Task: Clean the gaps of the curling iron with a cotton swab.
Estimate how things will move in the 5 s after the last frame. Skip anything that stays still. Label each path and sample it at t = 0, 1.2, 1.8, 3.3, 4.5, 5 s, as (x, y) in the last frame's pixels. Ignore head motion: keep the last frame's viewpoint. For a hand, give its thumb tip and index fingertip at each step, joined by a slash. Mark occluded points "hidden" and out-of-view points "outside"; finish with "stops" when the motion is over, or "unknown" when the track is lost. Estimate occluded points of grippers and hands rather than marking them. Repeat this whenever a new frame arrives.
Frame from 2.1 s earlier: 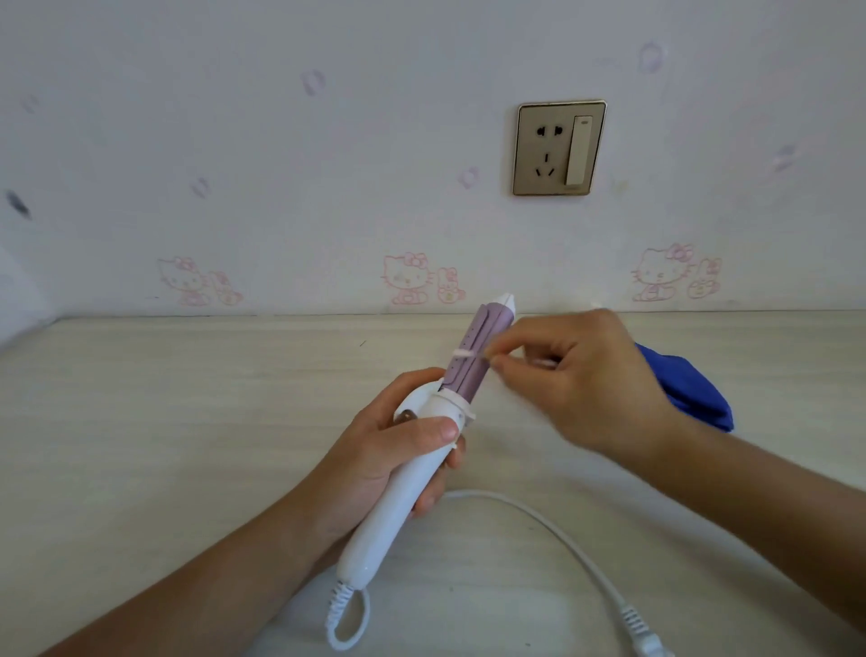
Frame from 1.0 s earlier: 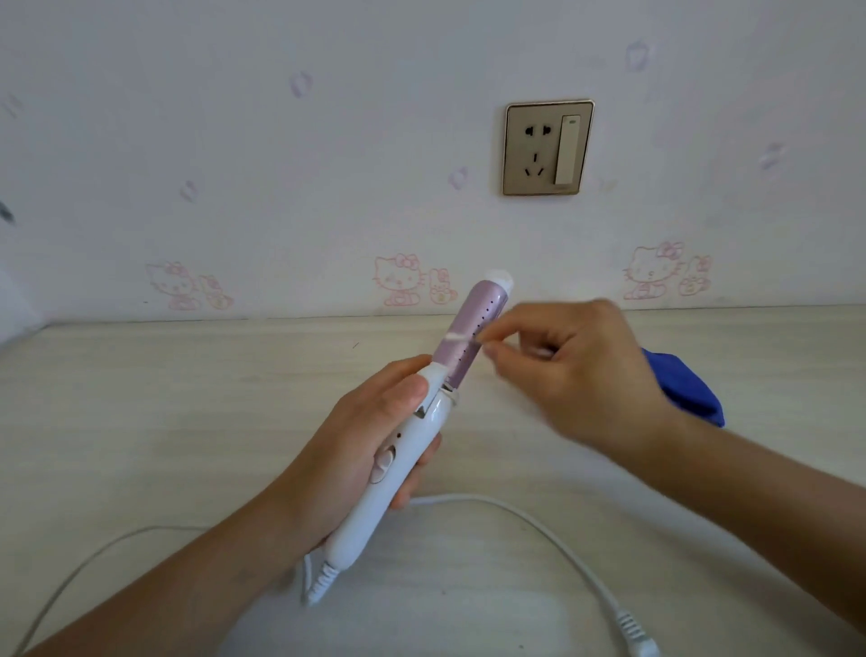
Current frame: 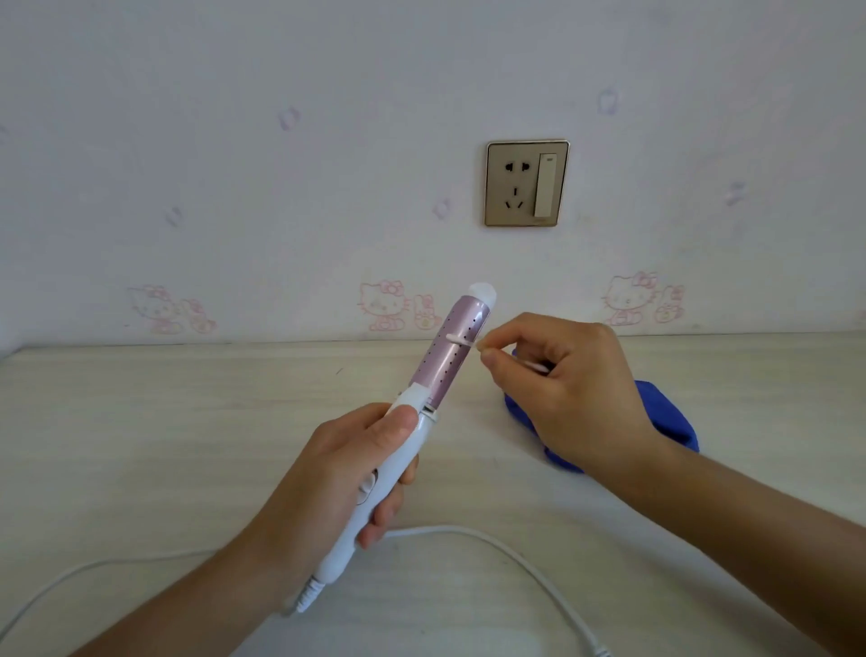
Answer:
white and pink curling iron with cord: (405, 431) (420, 420) (425, 414) (424, 411) stops
left hand: (408, 424)/(415, 459) (414, 424)/(436, 450) (425, 425)/(438, 444) (424, 417)/(432, 438) stops
right hand: (490, 350)/(484, 362) (497, 346)/(492, 362) (501, 342)/(498, 353) (474, 390)/(469, 407) (479, 377)/(470, 393) (473, 389)/(469, 407)

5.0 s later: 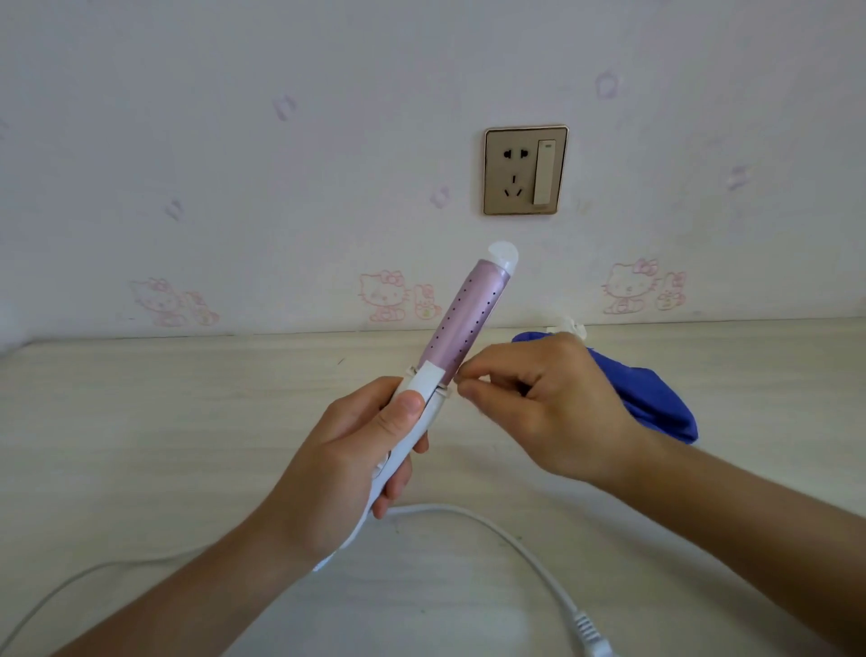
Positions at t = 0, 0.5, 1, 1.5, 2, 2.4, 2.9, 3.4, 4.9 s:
white cotton swab: hidden hidden (464, 383) (469, 377) (499, 336) (522, 305) (510, 315) (511, 310) (516, 288)
left hand: (418, 398)/(431, 428) (415, 396)/(431, 425) (415, 393)/(430, 424) (412, 391)/(427, 431) (422, 397)/(425, 435) (422, 396)/(433, 436) (415, 388)/(423, 428) (415, 391)/(422, 433) (399, 377)/(413, 420)
right hand: (471, 376)/(467, 394) (466, 386)/(467, 408) (467, 380)/(468, 402) (470, 372)/(471, 394) (482, 360)/(479, 378) (526, 305)/(516, 319) (519, 313)/(500, 317) (522, 308)/(494, 304) (537, 298)/(511, 287)

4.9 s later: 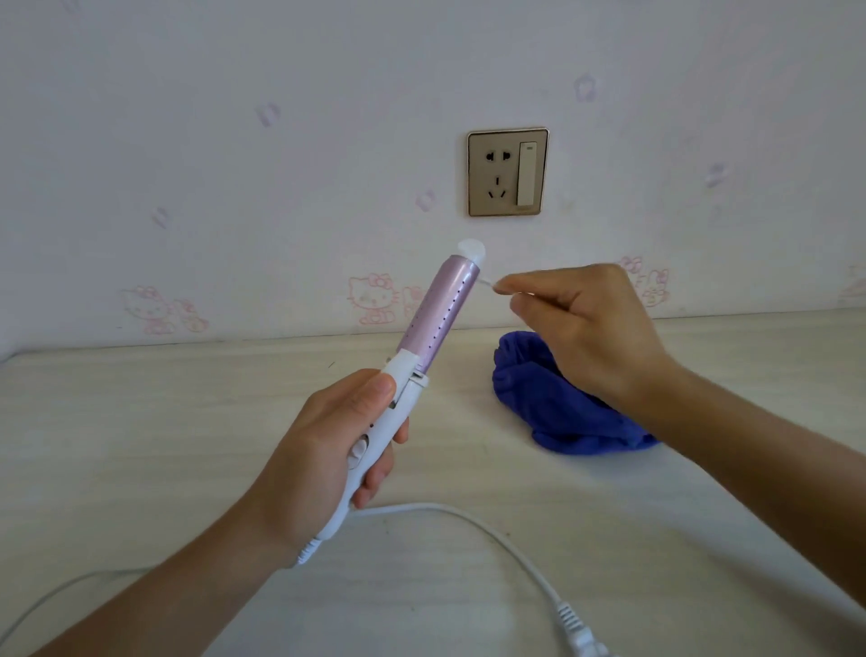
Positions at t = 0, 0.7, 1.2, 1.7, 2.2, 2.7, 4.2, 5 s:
white and pink curling iron with cord: (396, 387) (347, 361) (322, 352) (331, 357) (375, 370) (400, 393) (421, 436) (423, 437)
white cotton swab: (501, 289) (470, 340) (466, 348) (464, 353) (467, 317) (463, 344) (465, 408) (471, 412)
left hand: (385, 379)/(401, 421) (321, 335)/(394, 359) (310, 333)/(372, 358) (310, 325)/(367, 366) (341, 340)/(404, 392) (374, 369)/(422, 421) (401, 402)/(438, 466) (414, 421)/(428, 471)
right hand: (521, 298)/(495, 287) (483, 343)/(460, 340) (477, 352)/(456, 346) (476, 355)/(454, 347) (481, 322)/(468, 323) (467, 339)/(448, 341) (476, 407)/(458, 406) (477, 412)/(465, 411)

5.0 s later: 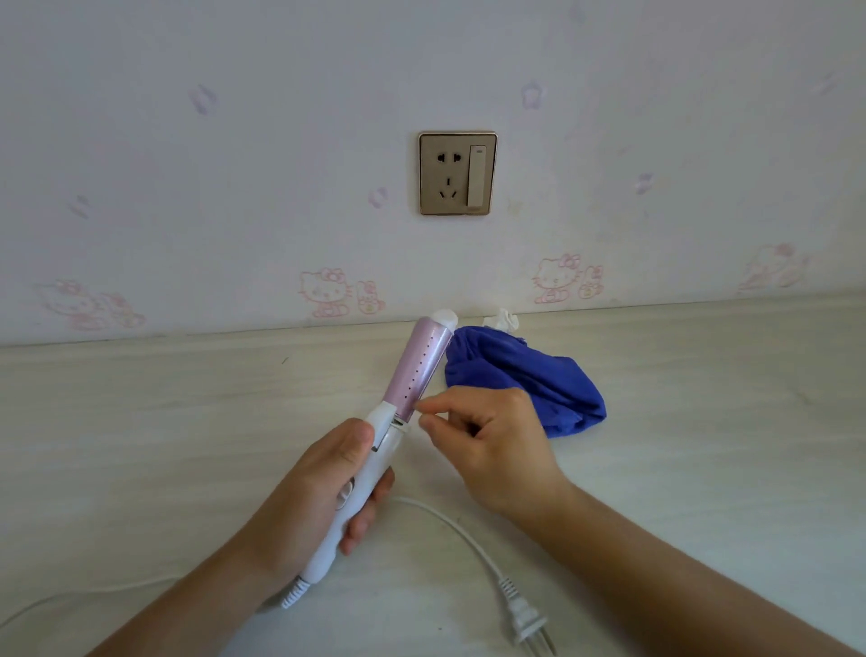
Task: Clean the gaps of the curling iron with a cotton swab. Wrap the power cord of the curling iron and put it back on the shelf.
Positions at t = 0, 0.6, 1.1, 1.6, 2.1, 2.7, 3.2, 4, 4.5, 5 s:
white and pink curling iron with cord: (380, 439) (390, 437) (391, 449) (384, 444) (374, 439) (381, 441) (410, 452) (259, 384) (368, 501) (385, 488)
white cotton swab: (425, 412) (445, 386) (468, 367) (453, 386) (428, 409) (567, 452) (656, 551) outside hidden hidden
left hand: (371, 427)/(386, 468) (399, 442)/(394, 460) (380, 430)/(406, 469) (364, 422)/(407, 472) (346, 417)/(406, 467) (354, 426)/(393, 463) (388, 444)/(409, 464) (223, 418)/(299, 392) (324, 610)/(373, 511) (311, 573)/(366, 493)
right hand: (430, 412)/(419, 411) (455, 390)/(448, 399) (478, 372)/(466, 379) (456, 387)/(442, 387) (431, 409)/(418, 407) (557, 441)/(548, 437) (581, 499)/(562, 461) (338, 631)/outside (493, 478)/(497, 492) (569, 336)/(574, 343)

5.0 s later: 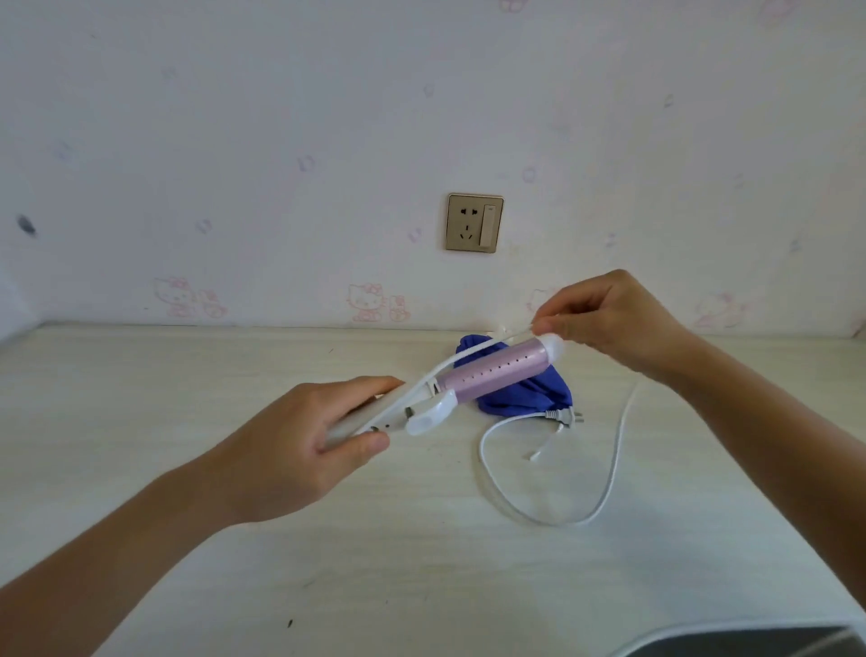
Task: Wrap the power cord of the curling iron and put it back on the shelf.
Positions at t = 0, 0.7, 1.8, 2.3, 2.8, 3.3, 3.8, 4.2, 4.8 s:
white and pink curling iron with cord: (422, 404) (434, 381) (400, 372) (404, 372) (407, 425) (417, 443) (447, 487) (462, 387) (636, 517)
left hand: (385, 432)/(415, 397) (418, 399)/(437, 389) (359, 395)/(391, 376) (357, 403)/(378, 411) (357, 439)/(376, 448) (367, 457)/(383, 467) (402, 492)/(396, 511) (448, 429)/(464, 429) (486, 570)/(467, 497)
right hand: (537, 331)/(538, 332) (458, 378)/(475, 392) (450, 429)/(490, 446) (461, 368)/(478, 390) (468, 378)/(497, 393) (491, 382)/(529, 392) (478, 432)/(494, 441) (465, 415)/(449, 398) (603, 533)/(611, 487)

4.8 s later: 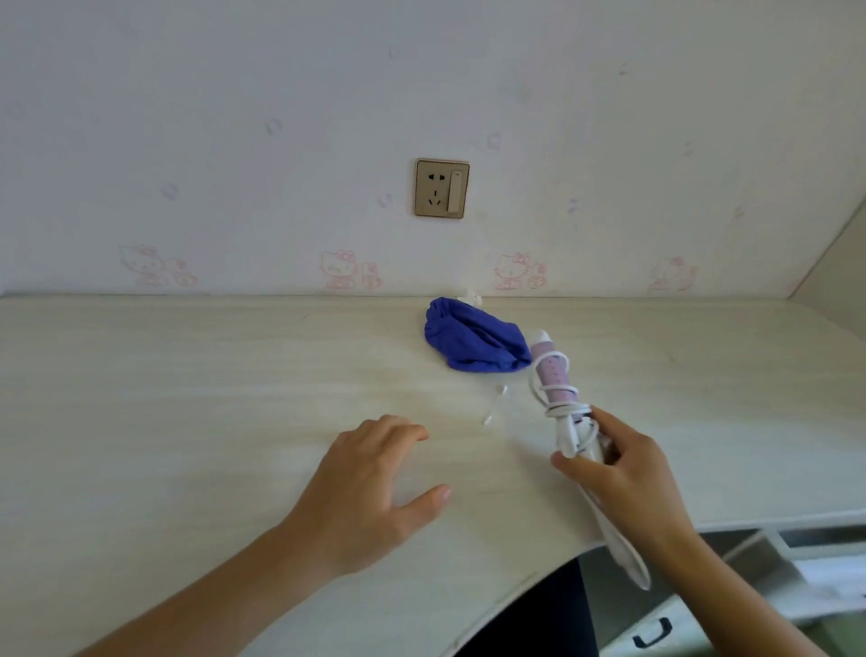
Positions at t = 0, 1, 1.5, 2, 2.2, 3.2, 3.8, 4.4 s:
white and pink curling iron with cord: (582, 444) (652, 455) (663, 451) outside outside hidden hidden hidden
left hand: (448, 488)/(434, 434) (530, 516)/(510, 453) (542, 504)/(512, 452) (863, 419)/(767, 375) outside outside unknown
right hand: (554, 460)/(562, 421) (629, 473)/(637, 428) (656, 465)/(654, 441) outside outside unknown

